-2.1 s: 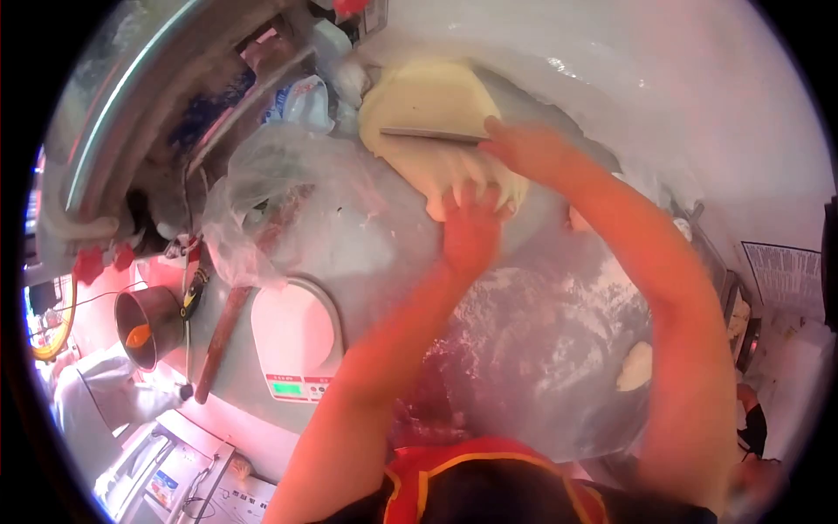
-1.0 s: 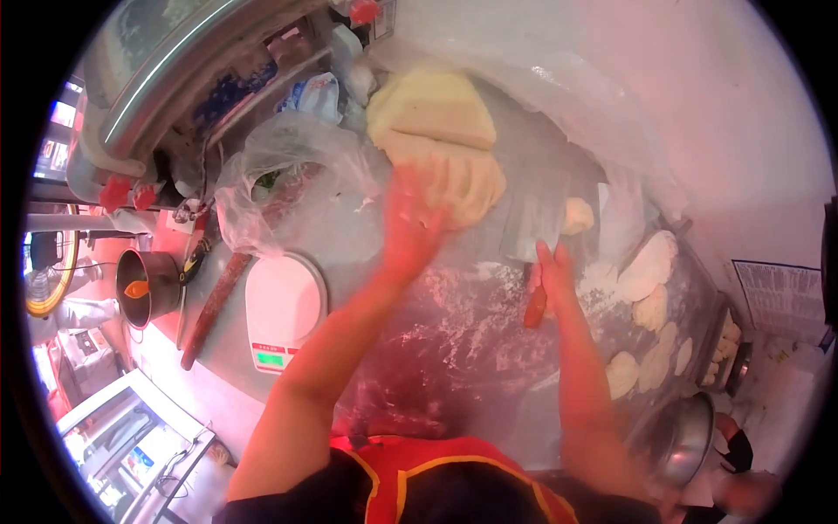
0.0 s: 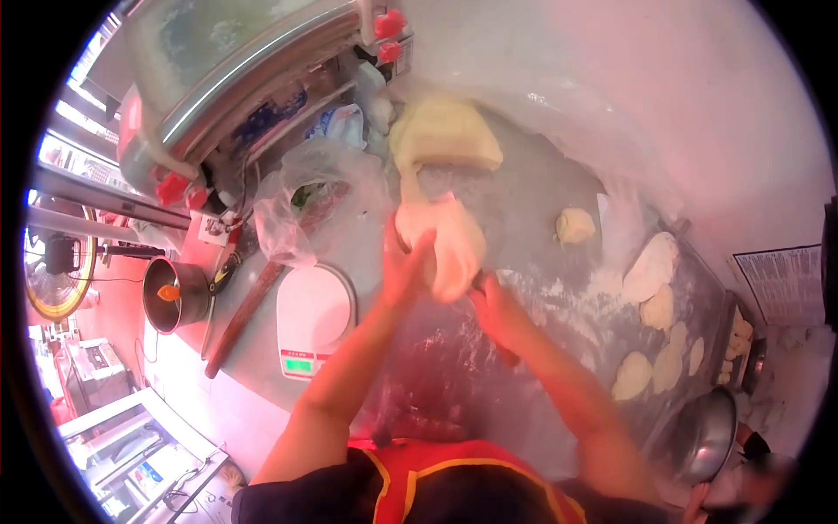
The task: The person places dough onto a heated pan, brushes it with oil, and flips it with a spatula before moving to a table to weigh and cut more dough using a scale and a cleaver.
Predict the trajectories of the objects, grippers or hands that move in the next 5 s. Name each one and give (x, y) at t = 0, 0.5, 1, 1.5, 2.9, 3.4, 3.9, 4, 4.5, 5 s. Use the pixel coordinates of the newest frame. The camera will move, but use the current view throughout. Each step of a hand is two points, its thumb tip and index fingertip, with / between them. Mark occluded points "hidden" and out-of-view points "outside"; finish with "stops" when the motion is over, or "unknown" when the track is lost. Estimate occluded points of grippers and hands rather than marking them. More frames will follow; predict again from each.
cleaver with wooden handle: (482, 299) (537, 384) (578, 448) (549, 467) (572, 451) (568, 454) (567, 434) (567, 435) (566, 426) (539, 290)
pale dough log: (443, 244) (515, 432) (498, 367) (489, 343) (499, 380) (515, 370) (510, 381) stops
left hand: (431, 230)/(415, 210) (505, 443)/(493, 402) (504, 361)/(486, 327) (519, 328)/(493, 302) (511, 419)/(530, 406) (526, 395)/(538, 375) (430, 237)/(426, 235) (415, 200)/(412, 202) (445, 163)/(446, 172) (423, 346)/(412, 318)
right hand: (473, 290)/(478, 279) (527, 471)/(534, 456) (565, 482)/(571, 483) (535, 499)/(540, 497) (561, 472)/(558, 473) (554, 478)/(552, 476) (557, 459)/(558, 458) (555, 462)/(557, 460) (551, 460)/(557, 453) (563, 328)/(564, 309)

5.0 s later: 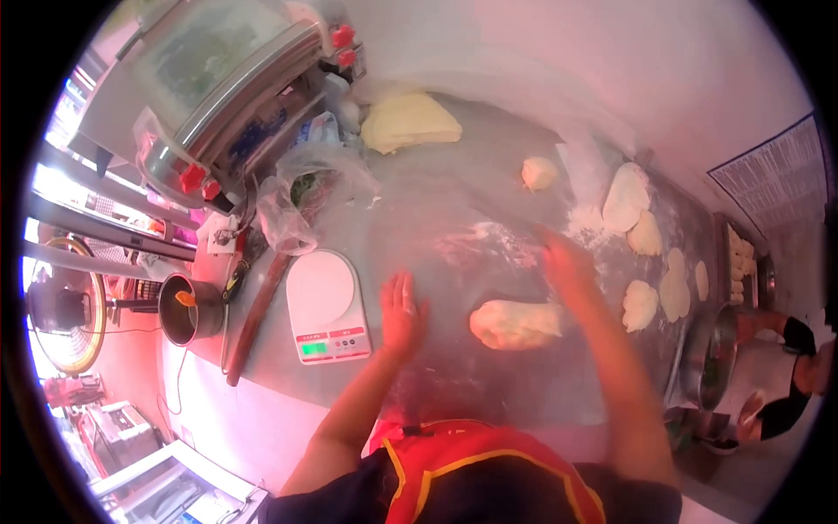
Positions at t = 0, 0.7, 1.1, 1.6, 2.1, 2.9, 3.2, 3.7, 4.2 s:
cleaver with wooden handle: (513, 220) (410, 153) (434, 163) (464, 205) (427, 153) (565, 331) (625, 373) (628, 400) (628, 405)
pale dough log: (517, 324) (517, 324) (517, 324) (517, 324) (517, 324) (517, 324) (528, 331) (546, 301) (552, 349)
left hand: (425, 301)/(409, 274) (427, 300)/(412, 277) (425, 298)/(413, 276) (426, 301)/(414, 281) (426, 297)/(414, 276) (491, 291)/(493, 271) (536, 346)/(541, 315) (546, 303)/(547, 278) (564, 368)/(574, 341)
right hand: (545, 248)/(541, 232) (452, 152)/(450, 146) (474, 165)/(472, 151) (509, 212)/(503, 197) (467, 162)/(465, 152) (565, 366)/(561, 364) (611, 405)/(608, 404) (614, 427)/(610, 425) (613, 433)/(609, 430)

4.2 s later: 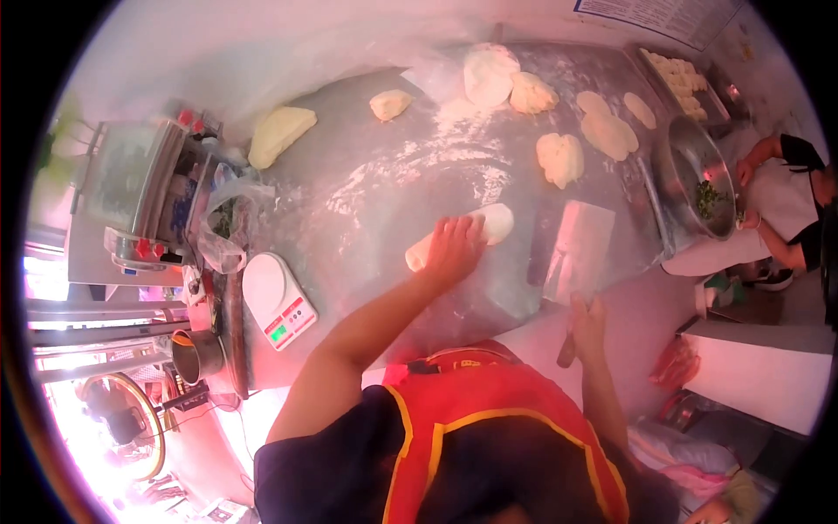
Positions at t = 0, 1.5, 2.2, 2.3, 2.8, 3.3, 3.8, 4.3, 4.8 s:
cleaver with wooden handle: (579, 254) (495, 248) (367, 283) (365, 283) (356, 278) (348, 268) (353, 267) (349, 274) (357, 285)
pale dough log: (460, 236) (376, 263) (355, 269) (352, 269) (347, 266) (337, 265) stops
small dough lump: hidden hidden hidden hidden hidden (296, 281) (262, 284) stops
left hand: (485, 249)/(479, 218) (369, 293)/(344, 266) (358, 290)/(338, 271) (357, 290)/(340, 271) (362, 283)/(341, 267) (285, 280)/(273, 272) (317, 297)/(311, 287) (345, 298)/(341, 288) (348, 265)/(344, 262)
right hand: (578, 294)/(575, 293) (516, 283)/(518, 284) (403, 305)/(408, 294) (401, 306)/(407, 295) (386, 299)/(392, 288) (375, 291)/(383, 277) (378, 290)/(386, 277) (373, 300)/(381, 289) (378, 315)/(386, 305)

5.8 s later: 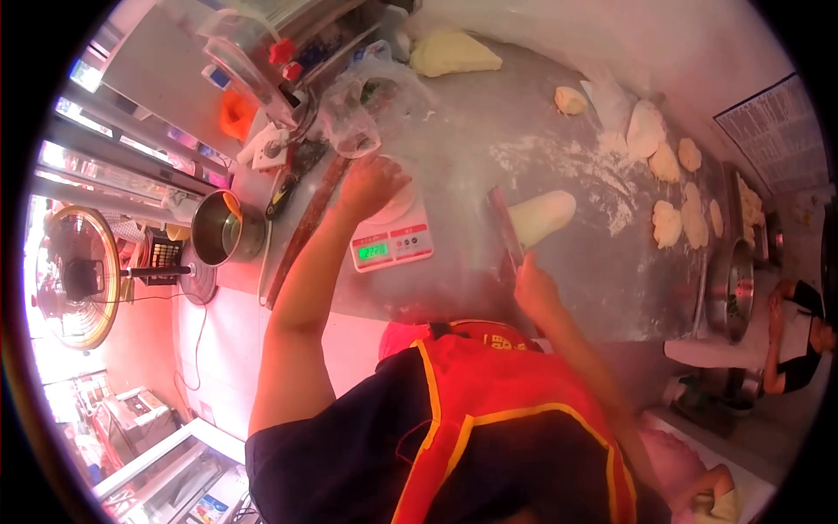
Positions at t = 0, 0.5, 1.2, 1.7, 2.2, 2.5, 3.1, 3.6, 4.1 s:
cleaver with wooden handle: (507, 229) (551, 236) (534, 251) (510, 245) stops
left hand: (401, 181)/(399, 176) (473, 211)/(471, 197) (502, 226)/(497, 221) (490, 225)/(486, 221) (478, 240)/(481, 236) (423, 173)/(424, 166) (410, 178)/(395, 170) (475, 260)/(481, 253) (464, 258)/(466, 248)
right hand: (522, 273)/(528, 263) (561, 279)/(567, 272) (547, 293)/(551, 290) (524, 282)/(531, 276) stops

